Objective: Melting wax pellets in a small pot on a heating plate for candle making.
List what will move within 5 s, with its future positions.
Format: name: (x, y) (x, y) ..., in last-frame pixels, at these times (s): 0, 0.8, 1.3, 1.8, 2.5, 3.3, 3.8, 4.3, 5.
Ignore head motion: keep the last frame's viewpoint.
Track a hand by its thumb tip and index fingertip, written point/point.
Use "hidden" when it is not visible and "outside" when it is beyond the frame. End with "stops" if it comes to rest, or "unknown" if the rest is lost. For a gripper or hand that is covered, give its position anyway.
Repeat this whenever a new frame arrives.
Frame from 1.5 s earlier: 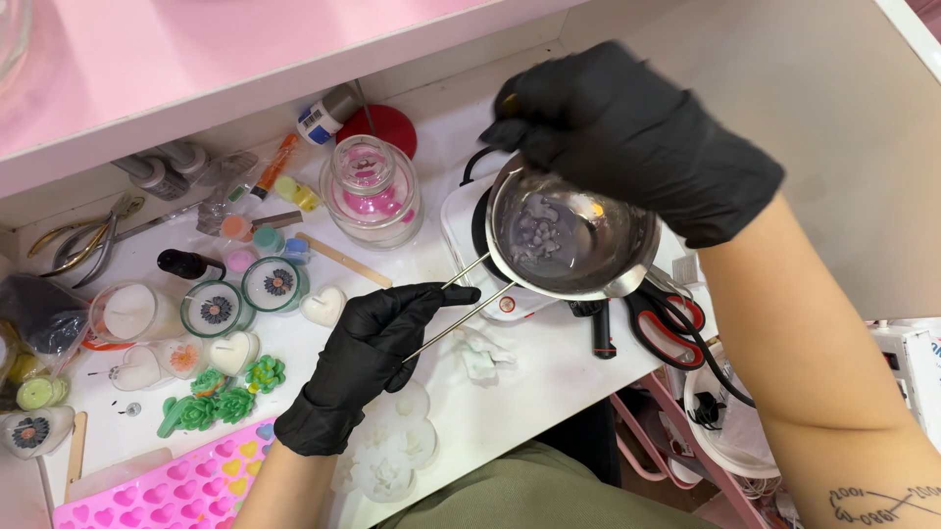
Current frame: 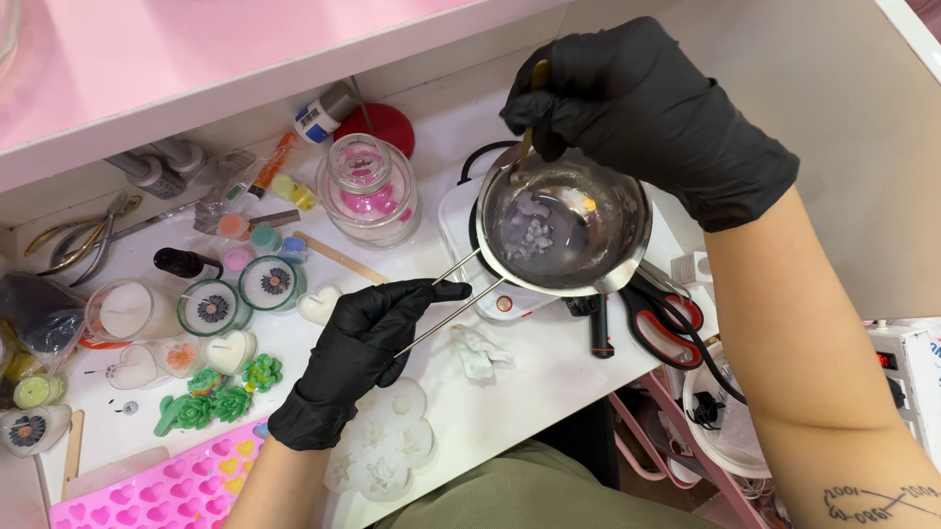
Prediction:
small steel melting pot with wire handle: (563, 220) (548, 232) (551, 212) (549, 207) (549, 207) (550, 208) (548, 204) stops
thin gold stirring spoon: (529, 125) (560, 183) (641, 153) (647, 200) (644, 211) (649, 173) (642, 197) (607, 217) (603, 212)
left hand: (418, 299)/(450, 290) (395, 310)/(426, 288) (423, 319)/(450, 297) (435, 330)/(453, 296) (436, 330)/(452, 293) (440, 324)/(457, 291) (436, 320)/(454, 286) (428, 322)/(457, 296) (427, 318)/(457, 296)
right hand: (516, 132)/(516, 126) (548, 229)/(529, 208) (639, 155)/(641, 133) (658, 183)/(659, 174) (669, 201)/(676, 193) (669, 181)/(674, 169) (665, 175)/(655, 172) (630, 201)/(620, 188) (625, 214)/(608, 198)

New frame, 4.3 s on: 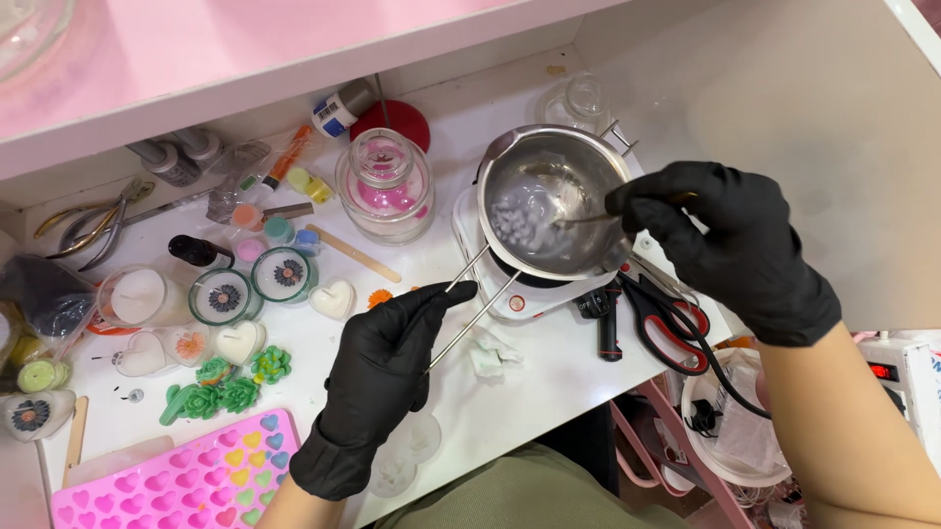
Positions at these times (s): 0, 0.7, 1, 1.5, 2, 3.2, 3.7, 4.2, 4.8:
thin gold stirring spoon: (620, 215) (617, 209) (621, 201) (623, 216) (608, 215) (630, 192) (643, 171) (634, 187) (682, 196)
right hand: (645, 199)/(635, 186) (638, 212)/(623, 195) (633, 217)/(635, 201) (642, 216)/(640, 210) (625, 216)/(622, 208) (670, 161)/(655, 161) (675, 141)/(669, 140) (682, 152)/(668, 152) (673, 195)/(678, 183)

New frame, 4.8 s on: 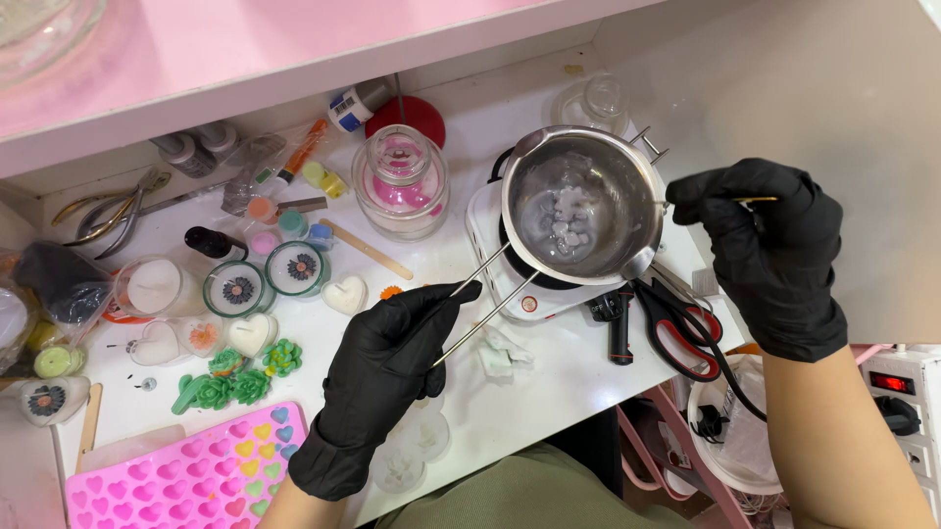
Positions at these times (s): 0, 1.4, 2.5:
thin gold stirring spoon: (703, 201) (647, 231) (621, 234)
right hand: (694, 200)/(699, 188) (668, 220)/(657, 213) (639, 232)/(645, 215)

